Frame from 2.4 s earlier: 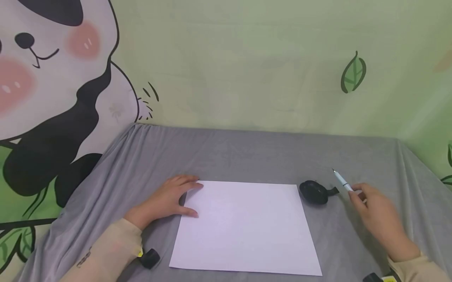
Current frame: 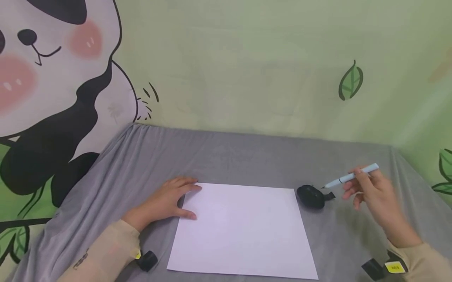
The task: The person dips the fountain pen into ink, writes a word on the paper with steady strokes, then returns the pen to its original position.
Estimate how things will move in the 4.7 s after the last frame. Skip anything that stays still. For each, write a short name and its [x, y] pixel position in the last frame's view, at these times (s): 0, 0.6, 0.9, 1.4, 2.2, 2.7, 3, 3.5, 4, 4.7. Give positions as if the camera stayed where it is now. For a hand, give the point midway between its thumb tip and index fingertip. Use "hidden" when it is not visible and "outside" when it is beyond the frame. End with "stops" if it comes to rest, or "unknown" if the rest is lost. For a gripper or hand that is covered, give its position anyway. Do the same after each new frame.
light blue fountain pen: [351, 176] [338, 188] [335, 190] [332, 191] [330, 191] [330, 192] [330, 192] [331, 191] [336, 187] [336, 179]
right hand: [338, 171] [328, 180] [323, 181] [319, 182] [317, 186] [313, 185] [311, 187] [311, 187] [316, 183] [314, 175]

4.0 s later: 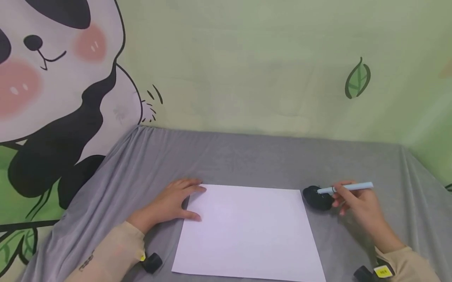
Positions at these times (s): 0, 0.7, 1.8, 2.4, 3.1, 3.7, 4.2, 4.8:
light blue fountain pen: [343, 188] [343, 180] [299, 179] [281, 190] [269, 202] stops
right hand: [322, 184] [320, 176] [281, 176] [260, 189] [250, 200] stops

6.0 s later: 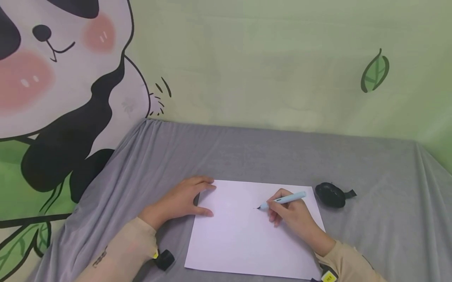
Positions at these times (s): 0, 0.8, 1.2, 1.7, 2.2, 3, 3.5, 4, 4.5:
light blue fountain pen: [282, 201] [283, 201] [284, 201] [285, 201] [285, 201] [287, 200] [290, 199] stops
right hand: [262, 199] [263, 199] [263, 199] [264, 199] [265, 199] [268, 198] [270, 197] [272, 197] [274, 196]

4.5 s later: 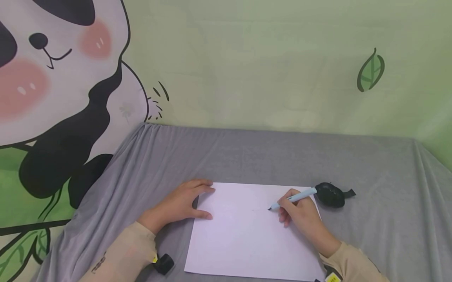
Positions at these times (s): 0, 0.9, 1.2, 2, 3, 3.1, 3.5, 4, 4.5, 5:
right hand: [273, 197] [276, 196] [277, 196] [279, 195] [272, 190] [271, 190] [268, 193] [264, 195] [264, 197] [264, 199]

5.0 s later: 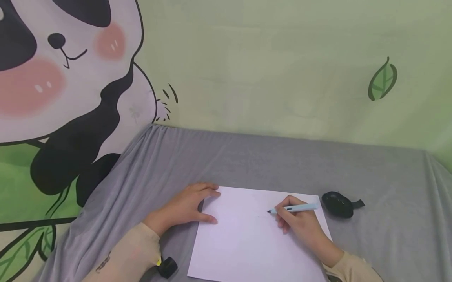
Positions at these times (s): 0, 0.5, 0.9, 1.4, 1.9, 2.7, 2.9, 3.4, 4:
light blue fountain pen: [292, 209] [293, 209] [292, 208] [292, 209] [292, 209] [292, 211] [292, 212] [290, 214] [287, 217]
right hand: [269, 205] [270, 205] [270, 204] [270, 205] [270, 205] [270, 208] [269, 208] [267, 211] [265, 215]

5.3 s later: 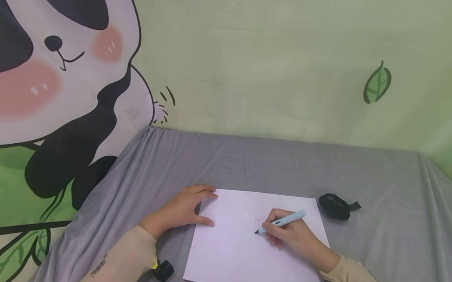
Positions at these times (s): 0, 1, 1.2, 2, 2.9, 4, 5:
light blue fountain pen: [281, 222] [287, 216] [289, 214] [289, 214] [288, 212] [290, 215] [294, 218]
right hand: [259, 221] [264, 211] [266, 210] [267, 210] [267, 210] [268, 212] [272, 214]

